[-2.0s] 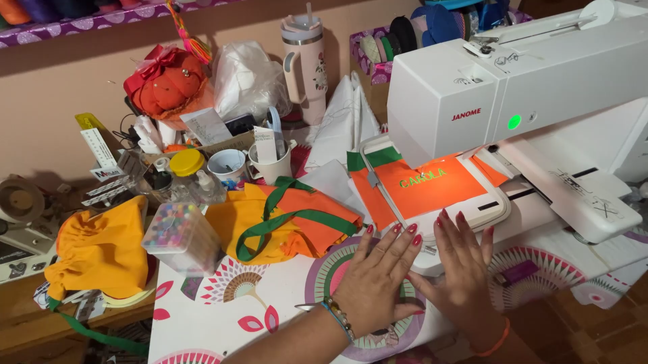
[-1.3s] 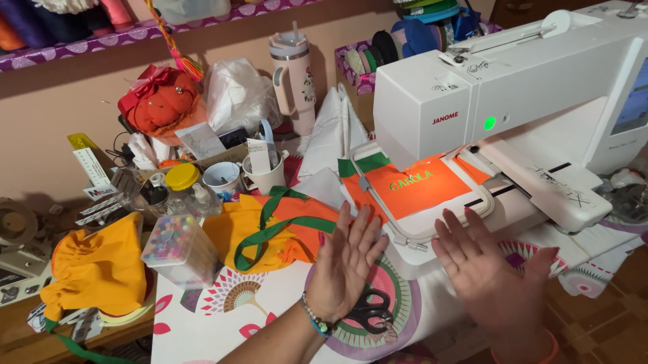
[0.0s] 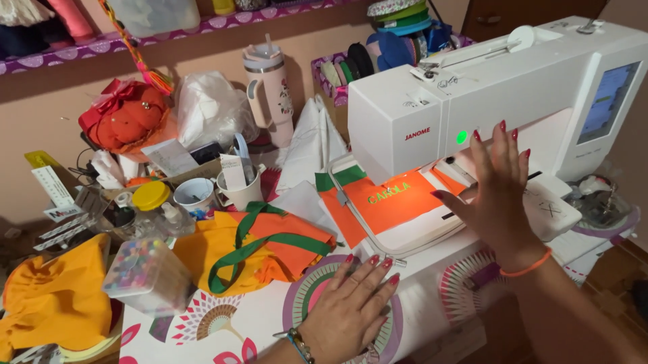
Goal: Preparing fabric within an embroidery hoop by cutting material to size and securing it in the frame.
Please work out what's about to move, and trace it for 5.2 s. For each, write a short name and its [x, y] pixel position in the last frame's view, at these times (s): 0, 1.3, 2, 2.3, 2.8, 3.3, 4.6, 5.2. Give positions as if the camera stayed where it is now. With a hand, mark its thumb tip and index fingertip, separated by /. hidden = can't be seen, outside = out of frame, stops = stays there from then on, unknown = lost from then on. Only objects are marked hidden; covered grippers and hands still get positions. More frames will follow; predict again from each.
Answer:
orange and green embroidered fabric: [388, 198] [388, 198] [388, 198] [388, 198] [388, 198] [364, 218] [335, 242] [320, 275]
outer embroidery hoop with bracket: [399, 202] [399, 202] [399, 202] [399, 202] [399, 201] [372, 223] [341, 255] [331, 284]
inner embroidery hoop ring: [398, 200] [398, 200] [398, 200] [398, 200] [398, 199] [372, 221] [341, 253] [331, 281]
black-handled scissors: [283, 334] [342, 327] [216, 336] [204, 333] stops
small grey hoop clip: [341, 197] [341, 197] [341, 197] [341, 197] [341, 197] [311, 216] [279, 228] [255, 276]
small grey hoop clip: hidden hidden hidden hidden hidden [408, 193] [387, 223] [369, 242]
left hand: [386, 313]/[396, 282] [335, 340]/[336, 301] [198, 352]/[209, 317] [289, 294]/[293, 274] [361, 241]/[346, 253] [339, 251]/[333, 268] [299, 277]/[292, 308] [286, 322]/[300, 298]
right hand: [434, 195]/[471, 138] [477, 181]/[447, 156] [470, 190]/[443, 157] [464, 190]/[437, 166] [479, 184]/[431, 169] [436, 203]/[424, 184] [497, 243]/[489, 243] unknown

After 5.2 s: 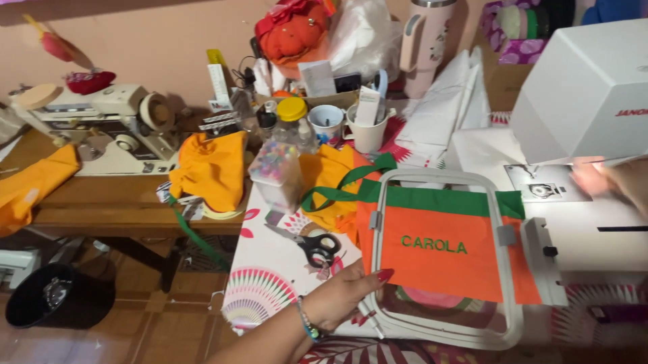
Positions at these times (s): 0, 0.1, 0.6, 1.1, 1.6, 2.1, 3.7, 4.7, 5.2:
orange and green embroidered fabric: [435, 245] [433, 248] [440, 262] [422, 276] [418, 211] [391, 126] hidden hidden [393, 237]
outer embroidery hoop with bracket: [441, 258] [441, 261] [445, 275] [430, 287] [428, 230] [399, 145] hidden hidden [404, 253]
inner embroidery hoop ring: [441, 255] [441, 258] [444, 273] [429, 285] [428, 227] [399, 141] hidden hidden [404, 251]
clear plastic box of markers: [276, 175] [276, 175] [276, 175] [271, 159] stops
yellow-orange apron with green straps: [334, 189] [334, 189] [334, 189] [334, 189] [307, 186] [393, 235] hidden outside [5, 185]
small grey hoop clip: [376, 219] [372, 225] [378, 243] [355, 257] [343, 172] [293, 63] hidden hidden [335, 216]
small grey hoop clip: [505, 235] [502, 237] [507, 250] [490, 257] [497, 207] [485, 130] hidden hidden [447, 223]
left hand: [388, 272]/[404, 257] [387, 277]/[404, 263] [335, 231]/[325, 243] [263, 170]/[257, 131] [332, 241]/[327, 229] [380, 272]/[388, 249] unknown

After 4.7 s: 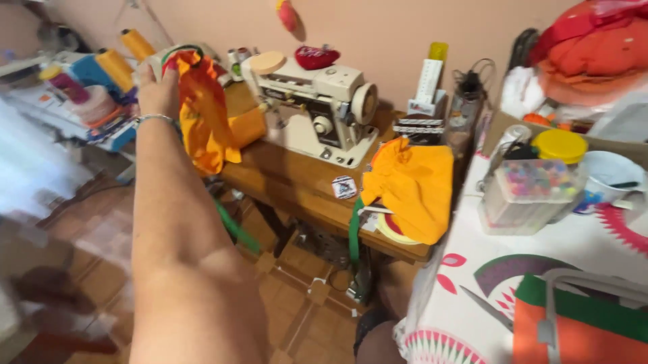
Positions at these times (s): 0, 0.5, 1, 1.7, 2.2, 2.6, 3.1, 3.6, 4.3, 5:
orange and green embroidered fabric: hidden [633, 352] outside [456, 269] [607, 351] outside stops
outer embroidery hoop with bracket: hidden outside outside [466, 309] outside outside stops
inner embroidery hoop ring: hidden outside outside [441, 277] outside outside stops
black-handled scissors: [491, 309] [491, 309] [515, 332] outside outside outside [535, 304] [532, 308] [556, 341] [556, 341]
yellow-orange apron with green straps: [202, 111] [259, 159] stops
small grey hoop clip: hidden [543, 285] outside [322, 208] [506, 288] [537, 329] [542, 329] [542, 329] [527, 317] hidden
small grey hoop clip: hidden outside outside [639, 256] outside outside outside outside hidden hidden
left hand: [173, 67]/[148, 64] [377, 282]/[385, 282] [531, 362]/[578, 333] outside outside outside [501, 326]/[495, 277] [500, 312]/[486, 272] [525, 308]/[500, 317] outside

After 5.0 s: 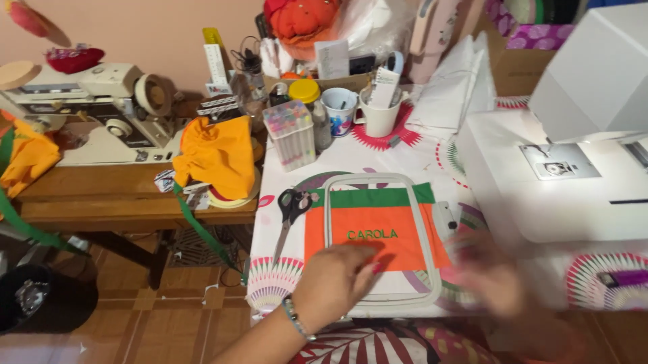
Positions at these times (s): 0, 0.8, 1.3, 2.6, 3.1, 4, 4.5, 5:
inner embroidery hoop ring: [380, 239] [380, 239] [380, 239] [412, 201] [474, 184] [498, 181] stops
black-handled scissors: [288, 216] [284, 198] [285, 199] [285, 210] [285, 210] [285, 210] [283, 201] [346, 210]
left hand: [384, 265]/[380, 258] [276, 230]/[272, 193] [303, 220]/[293, 196] [332, 255]/[324, 225] [332, 255]/[325, 225] [323, 259]/[320, 226] [285, 225]/[274, 226] [309, 267]/[322, 230]

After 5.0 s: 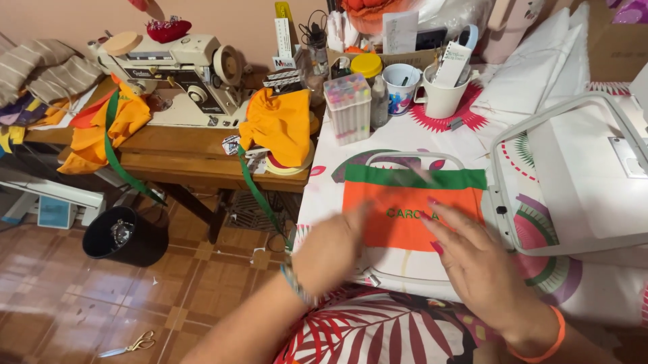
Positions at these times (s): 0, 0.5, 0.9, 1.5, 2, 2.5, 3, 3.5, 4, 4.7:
orange and green embroidered fabric: [413, 209] [413, 209] [413, 209] [415, 210] [471, 214] [462, 211] [446, 215] stops
black-handled scissors: [395, 187] [432, 345] [435, 305] [450, 265] [454, 237] [451, 236] [488, 298] [473, 294] [473, 300] [463, 283]
left hand: [352, 237]/[368, 204] [398, 349]/[399, 344] [367, 194]/[348, 183] [351, 184]/[355, 188] [430, 191]/[428, 203] [422, 220]/[407, 212] [411, 218]/[419, 202] [420, 216]/[430, 193] [414, 212]/[426, 186] [416, 220]/[429, 196]
right hand: [443, 248]/[421, 224] [450, 343]/[437, 340] [438, 322]/[419, 301] [453, 302]/[441, 282] [441, 264]/[437, 244] [448, 259]/[447, 232] [494, 323]/[473, 311] [483, 326]/[466, 309] [474, 330]/[467, 314] [467, 309]/[453, 293]

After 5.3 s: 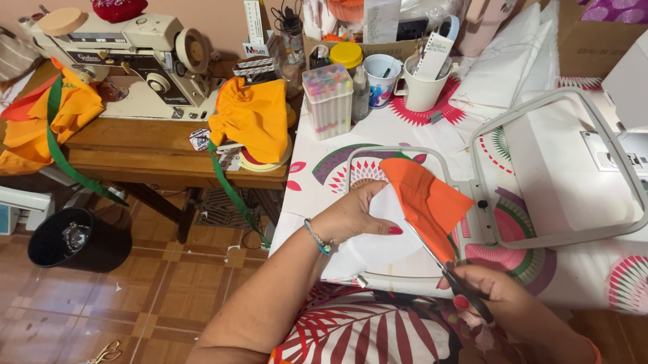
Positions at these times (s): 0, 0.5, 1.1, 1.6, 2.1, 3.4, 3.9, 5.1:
orange and green embroidered fabric: [428, 204] [431, 207] [430, 213] [427, 208] [419, 205] [393, 217] stops
black-handled scissors: [448, 273] [444, 270] [430, 263] [430, 255] [425, 251] [515, 226] [539, 79] outside
white stabilizer backing strip: [383, 241] [381, 248] [382, 258] [382, 264] [378, 271] [394, 278] [389, 116] [386, 33]
left hand: [399, 231]/[408, 188] [402, 238]/[415, 195] [404, 254]/[422, 210] [405, 265]/[424, 246] [404, 274]/[418, 256] [347, 294]/[352, 274] [272, 102]/[269, 97] [308, 26]/outside
right hand: [458, 306]/[440, 291] [451, 308]/[435, 281] [436, 293]/[433, 282] [433, 271]/[425, 267] [430, 258]/[421, 266] [461, 255]/[481, 236] [518, 113]/[536, 84] [507, 5]/outside

